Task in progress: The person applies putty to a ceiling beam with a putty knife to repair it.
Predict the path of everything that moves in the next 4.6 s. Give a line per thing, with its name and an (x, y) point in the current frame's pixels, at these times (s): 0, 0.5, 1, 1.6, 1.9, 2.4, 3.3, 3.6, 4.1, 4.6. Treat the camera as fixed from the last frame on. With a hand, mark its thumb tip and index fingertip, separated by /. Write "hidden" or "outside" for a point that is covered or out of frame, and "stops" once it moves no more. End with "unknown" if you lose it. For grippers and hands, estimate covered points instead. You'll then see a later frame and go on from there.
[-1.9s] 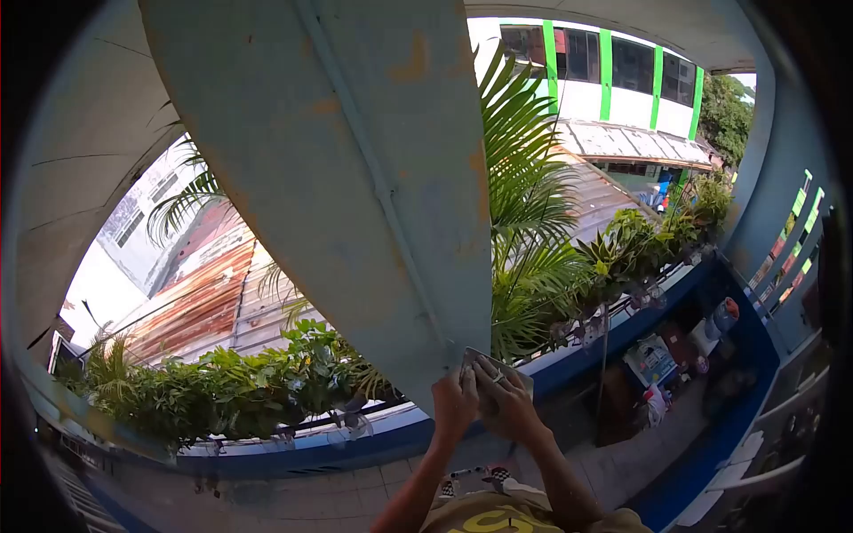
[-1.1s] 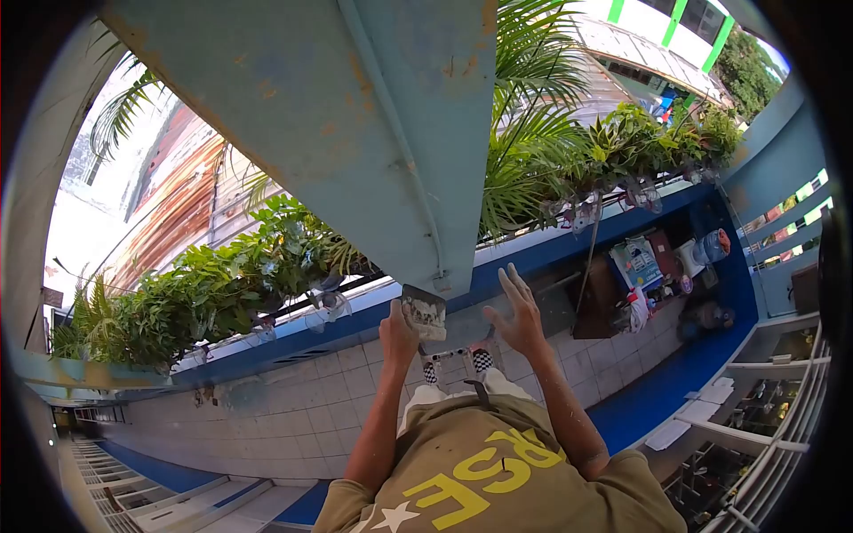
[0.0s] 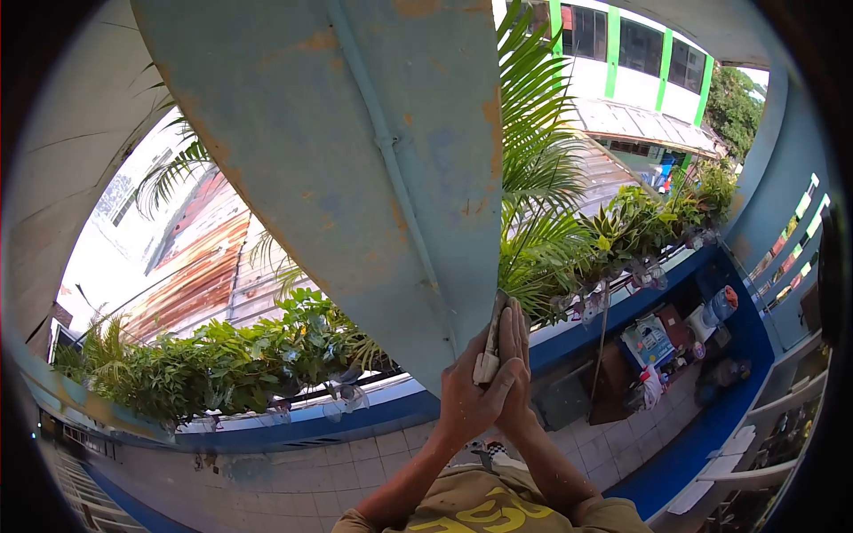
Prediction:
wide metal putty knife with wooden handle: (493, 340) (505, 250) (521, 243) (523, 244) (517, 258) (514, 251) (519, 217) (511, 274) (521, 257) (511, 188)
left hand: (508, 352)/(497, 337) (476, 267)/(471, 246) (484, 265)/(477, 246) (486, 263)/(487, 251) (490, 280)/(487, 268) (489, 265)/(477, 246) (482, 240)/(472, 222) (492, 291)/(483, 280) (339, 263)/(273, 254) (333, 245)/(272, 236)
right hand: (484, 352)/(506, 311) (475, 267)/(478, 233) (488, 254)/(485, 224) (488, 257)/(487, 226) (485, 270)/(485, 241) (483, 264)/(485, 231) (488, 227)/(486, 190) (489, 282)/(489, 251) (504, 278)/(512, 254) (488, 219)/(501, 185)

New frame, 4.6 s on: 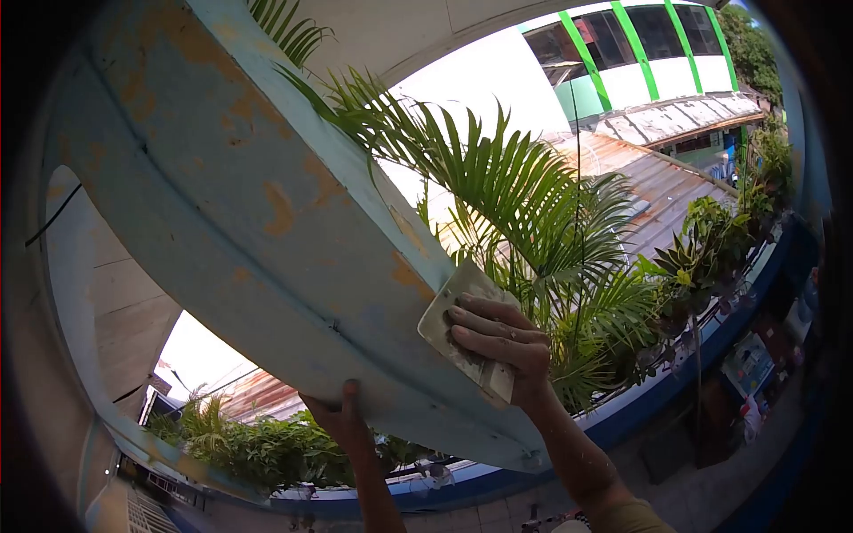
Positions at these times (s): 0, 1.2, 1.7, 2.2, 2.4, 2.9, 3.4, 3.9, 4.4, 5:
wide metal putty knife with wooden handle: (472, 326) (514, 386) (459, 355) (440, 358) (445, 358) (437, 354) (446, 356) (448, 358) (438, 370) (473, 376)
left hand: (349, 380)/(308, 370) (361, 387)/(292, 376) (314, 354)/(281, 351) (308, 358)/(282, 354) (350, 361)/(267, 366) (401, 366)/(284, 367) (383, 370)/(287, 367) (369, 381)/(287, 371) (359, 382)/(285, 373) (375, 384)/(295, 385)
right hand: (452, 362)/(453, 331) (502, 375)/(525, 355) (440, 346)/(465, 326) (430, 351)/(451, 334) (426, 349)/(450, 334) (409, 342)/(434, 324) (420, 346)/(439, 324) (435, 353)/(454, 333) (425, 364)/(443, 344) (462, 373)/(486, 365)

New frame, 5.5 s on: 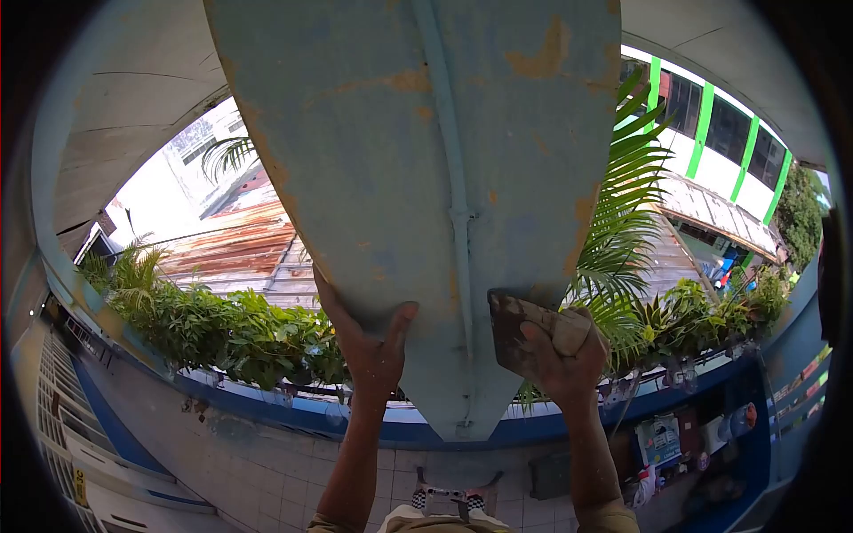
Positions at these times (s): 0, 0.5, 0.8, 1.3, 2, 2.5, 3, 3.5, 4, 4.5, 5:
wide metal putty knife with wooden handle: (536, 337) (537, 343) (530, 342) (541, 340) (526, 323) (518, 336) (557, 347) (547, 303) (546, 339) (571, 440) (540, 467)
left hand: (416, 306)/(318, 267) (406, 319)/(351, 287) (400, 321)/(353, 292) (394, 328)/(362, 304) (397, 330)/(368, 303) (396, 338)/(372, 310) (391, 355)/(381, 330) (384, 347)/(370, 318) (381, 336)/(351, 307) (478, 281)/(453, 273) (436, 388)/(430, 368)
right hand: (526, 326)/(551, 328) (529, 328)/(552, 327) (518, 332)/(541, 327) (529, 327)/(551, 322) (518, 315)/(540, 304) (506, 324)/(530, 314) (550, 328)/(573, 318) (529, 279)/(550, 264) (525, 325)/(545, 310) (585, 420)/(596, 415) (553, 447)/(564, 442)

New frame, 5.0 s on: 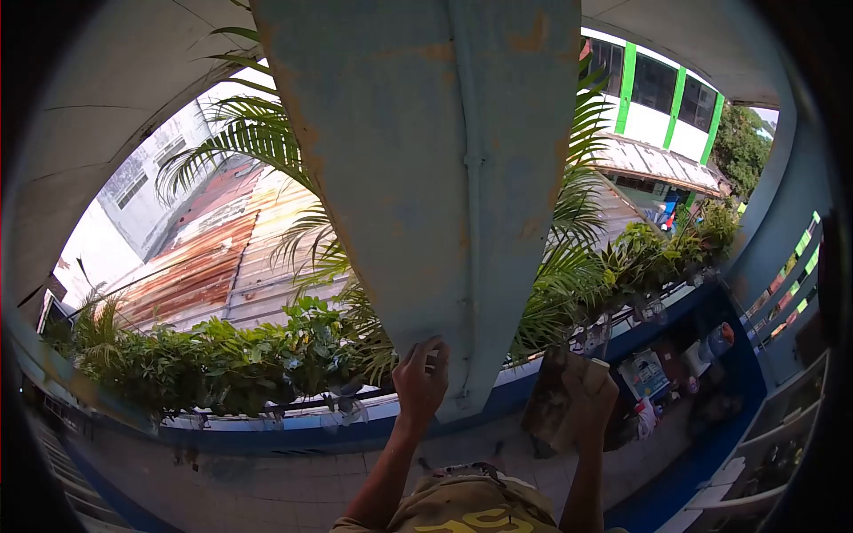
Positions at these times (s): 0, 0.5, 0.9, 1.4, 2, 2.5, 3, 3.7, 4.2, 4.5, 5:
wide metal putty knife with wooden handle: (562, 397) (519, 412) (535, 419) (549, 422) (499, 399) (509, 382) (580, 255) (570, 238) (557, 240) (555, 242) (565, 232)
left hand: (445, 351)/(434, 333) (453, 391)/(454, 360) (429, 338)/(410, 306) (434, 445)/(429, 420) (472, 403)/(467, 384) (539, 403)/(505, 364) (394, 288)/(356, 266) (389, 293)/(368, 282) (385, 292)/(362, 278) stops
right hand: (568, 375)/(576, 369) (525, 392)/(528, 385) (551, 407)/(552, 400) (558, 413)/(557, 410) (491, 413)/(498, 384) (500, 394)/(516, 356) (576, 257)/(592, 255) (573, 244)/(590, 232) (562, 242)/(574, 233) (561, 249)/(569, 235) (564, 241)/(576, 226)

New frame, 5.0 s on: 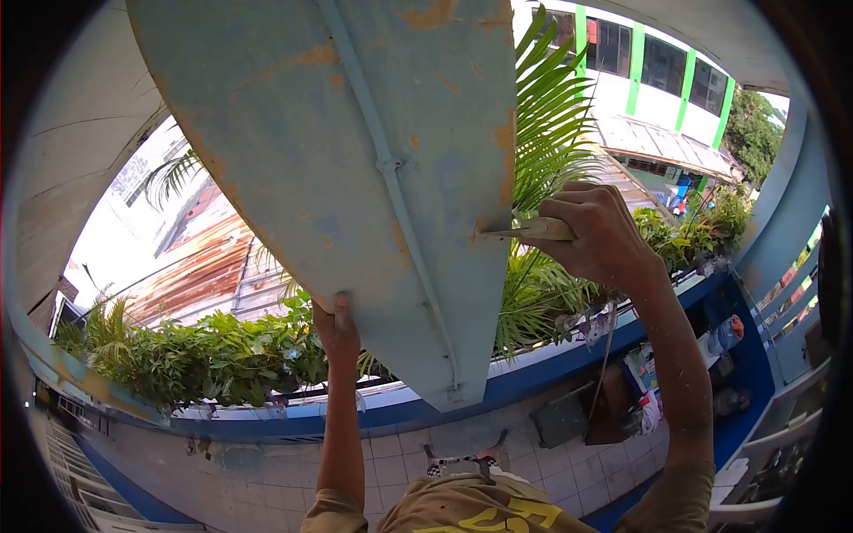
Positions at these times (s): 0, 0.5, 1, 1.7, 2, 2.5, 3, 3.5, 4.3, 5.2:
wide metal putty knife with wooden handle: (529, 231) (507, 252) (512, 386) (389, 400) (391, 401) (358, 359) (362, 339) (365, 351) (381, 331) (380, 319)
left hand: (340, 295)/(329, 275) (350, 318)/(340, 293) (380, 406)/(382, 397) (354, 396)/(365, 386) (375, 402)/(367, 379) (365, 368)/(357, 351) (363, 347)/(361, 337) (364, 353)/(363, 350) (387, 341)/(380, 345) (387, 327)/(380, 331)
right hand: (527, 241)/(543, 223) (507, 263)/(523, 246) (511, 362)/(515, 358) (403, 420)/(409, 390) (361, 412)/(382, 370) (347, 367)/(365, 343) (358, 343)/(374, 322) (356, 355)/(376, 334) (367, 341)/(404, 321) (363, 330)/(404, 308)

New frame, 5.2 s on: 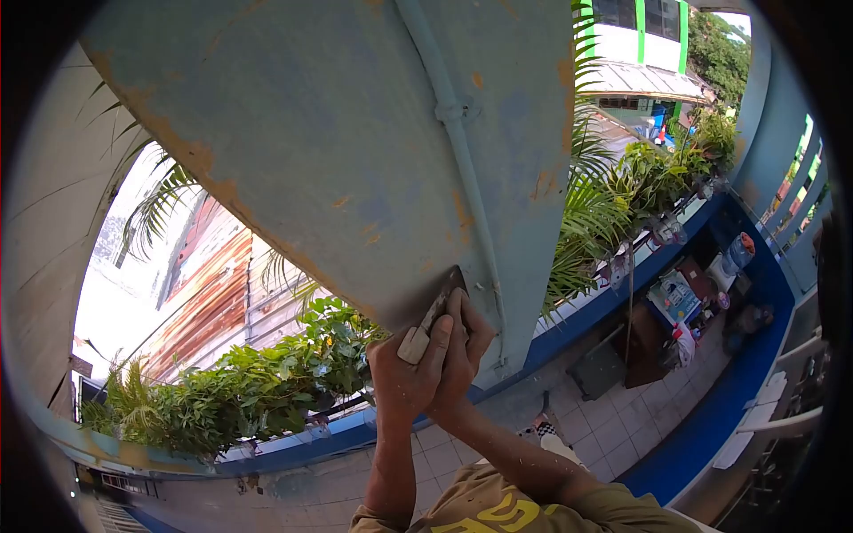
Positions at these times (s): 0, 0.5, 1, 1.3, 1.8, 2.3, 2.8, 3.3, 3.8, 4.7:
wide metal putty knife with wooden handle: (435, 314) (432, 306) (432, 303) (436, 300) (448, 292) (452, 296) (445, 287) (442, 290) (447, 299) (454, 280)
left hand: (447, 323)/(436, 328) (446, 312)/(435, 312) (449, 305)/(436, 306) (450, 300)/(435, 305) (459, 303)/(437, 305) (456, 302)/(441, 294) (463, 306)/(441, 295) (450, 304)/(432, 302) (452, 311)/(438, 308) (459, 292)/(441, 280)
right hand: (419, 333)/(458, 295) (409, 334)/(463, 289) (393, 346)/(448, 302) (392, 341)/(447, 300) (390, 336)/(446, 292) (400, 328)/(451, 294) (394, 331)/(456, 294) (399, 327)/(446, 295) (401, 335)/(459, 300) (399, 319)/(468, 284)

